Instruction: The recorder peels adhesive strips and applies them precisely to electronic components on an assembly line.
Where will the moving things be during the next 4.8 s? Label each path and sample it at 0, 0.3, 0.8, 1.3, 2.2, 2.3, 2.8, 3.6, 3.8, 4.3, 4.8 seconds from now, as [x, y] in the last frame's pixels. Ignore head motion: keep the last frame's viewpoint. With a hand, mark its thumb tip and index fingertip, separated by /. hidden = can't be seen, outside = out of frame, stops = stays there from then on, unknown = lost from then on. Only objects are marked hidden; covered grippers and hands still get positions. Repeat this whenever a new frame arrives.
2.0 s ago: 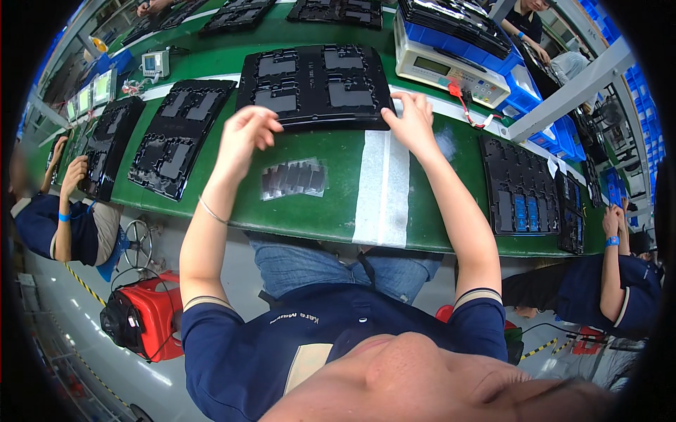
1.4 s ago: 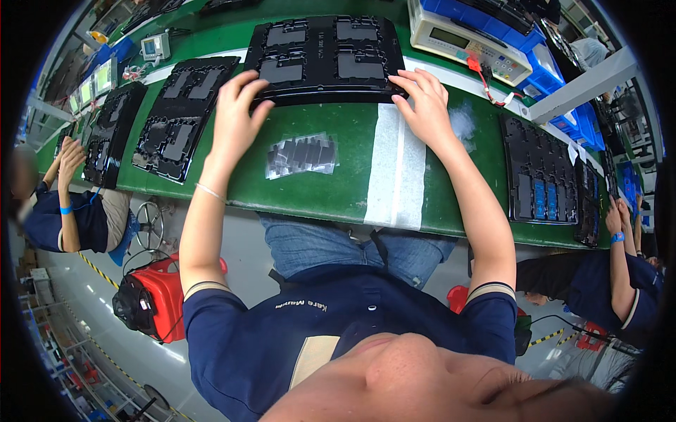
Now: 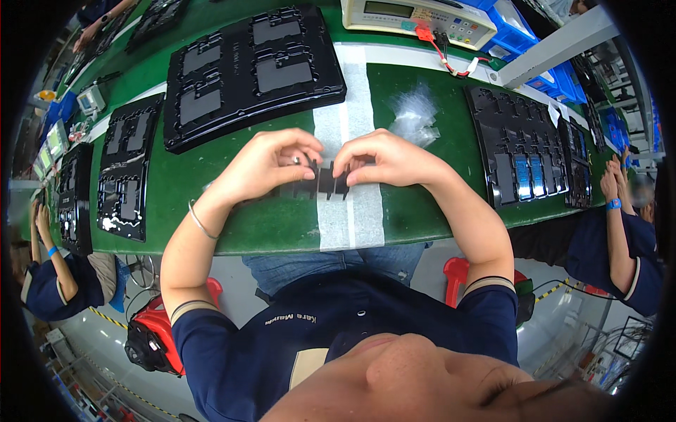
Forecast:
clear sheet of black adhesive strips: [325, 181] [332, 181] [344, 184] stops
black L-shaped battery: [281, 74] [281, 74] [281, 74] [276, 75] [335, 159] [336, 163] [351, 191] [336, 161] [331, 164] [333, 166] [337, 171]
left hand: [310, 176]/[320, 153] [319, 179]/[329, 162] [282, 102]/[282, 81] [256, 59]/[251, 58] [328, 155]/[333, 151] [330, 159]/[337, 171] [350, 197]/[337, 207] [332, 159]/[343, 171] [332, 159]/[341, 169] [333, 164]/[338, 171] [336, 173]/[347, 170]
right hand: [350, 180]/[338, 170] [366, 183]/[365, 176] [433, 132]/[438, 100] [506, 271]/[509, 260] [358, 155]/[363, 155] [358, 158]/[363, 159] [344, 159]/[352, 177] [536, 404]/[571, 393] [540, 418]/outside [400, 378]/[398, 373] [353, 155]/[346, 127]

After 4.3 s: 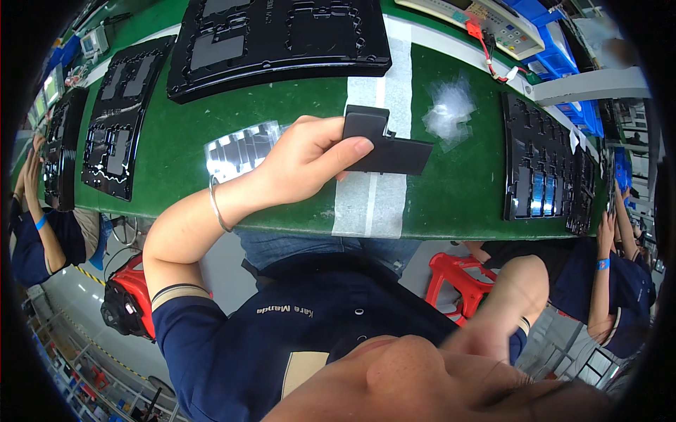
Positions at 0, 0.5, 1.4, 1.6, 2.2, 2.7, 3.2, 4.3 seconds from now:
clear sheet of black adhesive strips: [368, 167] [368, 167] [368, 167] [349, 143] [345, 157] [342, 162] [342, 161] hidden
black L-shaped battery: [382, 150] [384, 157] [410, 134] [416, 141] [414, 172] [402, 177] stops
left hand: [367, 144]/[367, 152] [366, 154]/[375, 152] [365, 178]/[371, 154] [345, 206]/[368, 168] [330, 212]/[355, 172] [327, 214]/[350, 179] [323, 213]/[349, 182] unknown
right hand: [406, 379]/[404, 374] [389, 138]/[390, 107] [422, 147]/[426, 132] [428, 174]/[426, 160] [418, 217]/[405, 164] [408, 219]/[395, 170] stops

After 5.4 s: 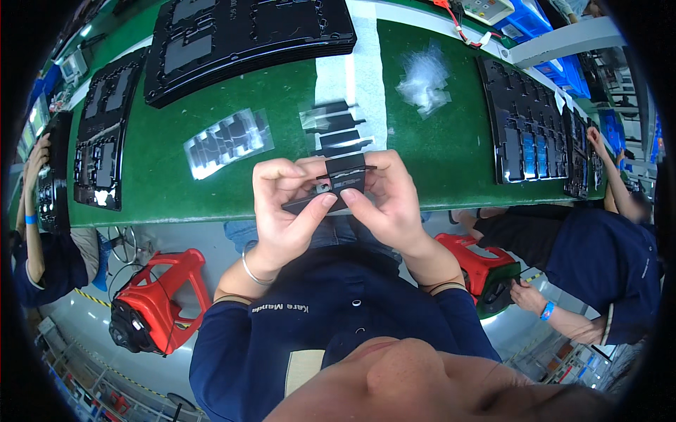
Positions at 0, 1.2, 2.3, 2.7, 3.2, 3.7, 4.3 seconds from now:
clear sheet of black adhesive strips: [336, 129] [352, 127] stops
left hand: [330, 199]/[292, 168] [336, 187]/[337, 176] [336, 191]/[312, 134] [331, 199]/[313, 149] [333, 197]/[308, 159] [317, 197]/[317, 168] [321, 198]/[330, 182]
right hand: [348, 189]/[359, 163] [345, 199]/[351, 180] [350, 182]/[360, 163] [363, 174]/[371, 159] [339, 204]/[361, 153] [357, 180]/[366, 176] [349, 198]/[353, 165]

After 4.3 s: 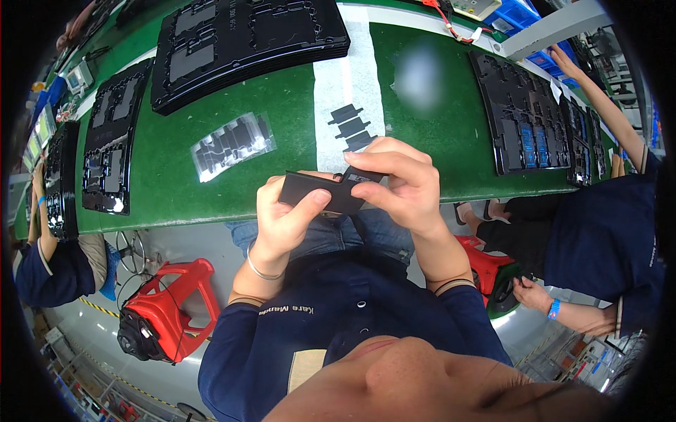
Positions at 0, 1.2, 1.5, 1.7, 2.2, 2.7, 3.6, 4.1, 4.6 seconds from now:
clear sheet of black adhesive strips: [352, 127] [352, 127] [352, 127] [352, 127] [352, 127] [355, 125] [334, 125] [342, 152] [340, 126]
black L-shaped battery: [334, 192] [330, 187] [327, 185] [331, 184] [341, 184] [281, 80] [281, 25] stops
left hand: [324, 193]/[332, 178] [307, 189]/[315, 169] [307, 182]/[322, 168] [308, 179]/[324, 166] [331, 182]/[340, 169] [264, 91]/[268, 76] [335, 129]/[339, 100] [340, 146]/[346, 139] [332, 137]/[339, 101]
right hand: [350, 192]/[352, 159] [364, 152]/[361, 158] [358, 157]/[357, 164] [396, 138]/[356, 160] [357, 150]/[372, 162] [353, 204]/[358, 156] [379, 129]/[360, 115] [370, 159]/[362, 151] [398, 100]/[397, 96]

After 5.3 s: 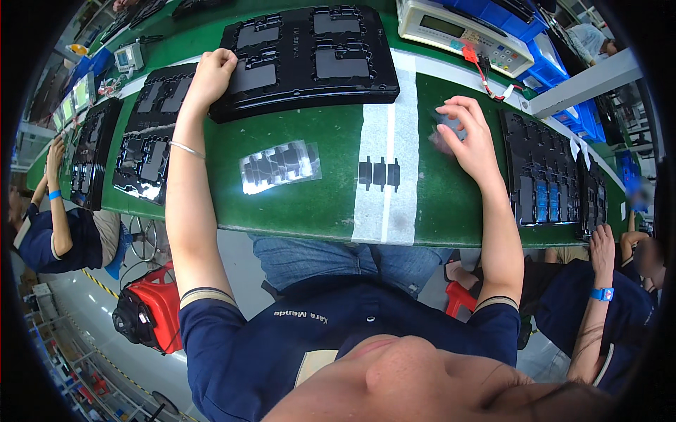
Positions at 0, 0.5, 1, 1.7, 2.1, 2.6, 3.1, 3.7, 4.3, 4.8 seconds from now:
black L-shaped battery: [252, 76] [354, 122] [383, 181] [385, 196] [385, 204] [390, 179] [387, 176] [393, 195] [388, 176] [389, 175]
left hand: [230, 58]/[231, 59] [326, 90]/[322, 79] [375, 168]/[374, 182] [379, 179]/[372, 197] [381, 190]/[365, 205] [379, 175]/[383, 191] [377, 173]/[385, 182] [386, 196]/[371, 209] [379, 174]/[384, 184] [379, 170]/[385, 182]
right hand: [442, 129]/[442, 111] [398, 127]/[393, 112] [402, 145]/[392, 160] [389, 153]/[387, 171] [378, 172]/[389, 181] [409, 143]/[386, 151] [397, 174]/[382, 136] [386, 167]/[386, 170] [394, 170]/[390, 138] [396, 170]/[395, 144]

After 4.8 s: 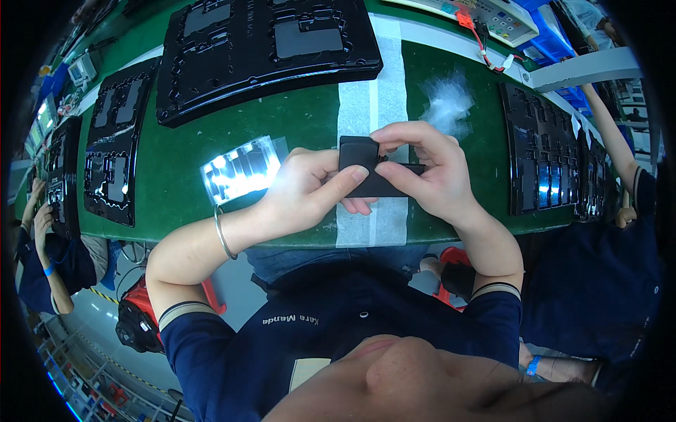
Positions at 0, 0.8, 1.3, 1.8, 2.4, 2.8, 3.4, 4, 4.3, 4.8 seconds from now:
clear sheet of black adhesive strips: hidden [351, 166] [353, 169] [353, 168] [356, 166] [354, 162] [354, 160] [381, 151] [372, 169] [392, 166]
black L-shaped battery: [373, 176] [416, 181] [407, 191] [405, 194] [407, 194] [404, 192] [404, 195] [396, 198] [354, 222] [347, 232]
left hand: [360, 169]/[368, 178] [331, 218]/[348, 183] [332, 218]/[348, 194] [334, 215]/[348, 196] [339, 212]/[352, 197] [337, 210]/[350, 195] [336, 211]/[349, 195] [345, 246]/[336, 226] [343, 221]/[319, 180] [336, 232]/[314, 196]
right hand: [381, 168]/[378, 136] [417, 230]/[407, 185] [412, 229]/[400, 179] [412, 233]/[397, 182] [414, 232]/[400, 181] [410, 229]/[399, 181] [414, 234]/[398, 189] [411, 190]/[411, 173] [373, 215]/[382, 198] [408, 176]/[416, 180]

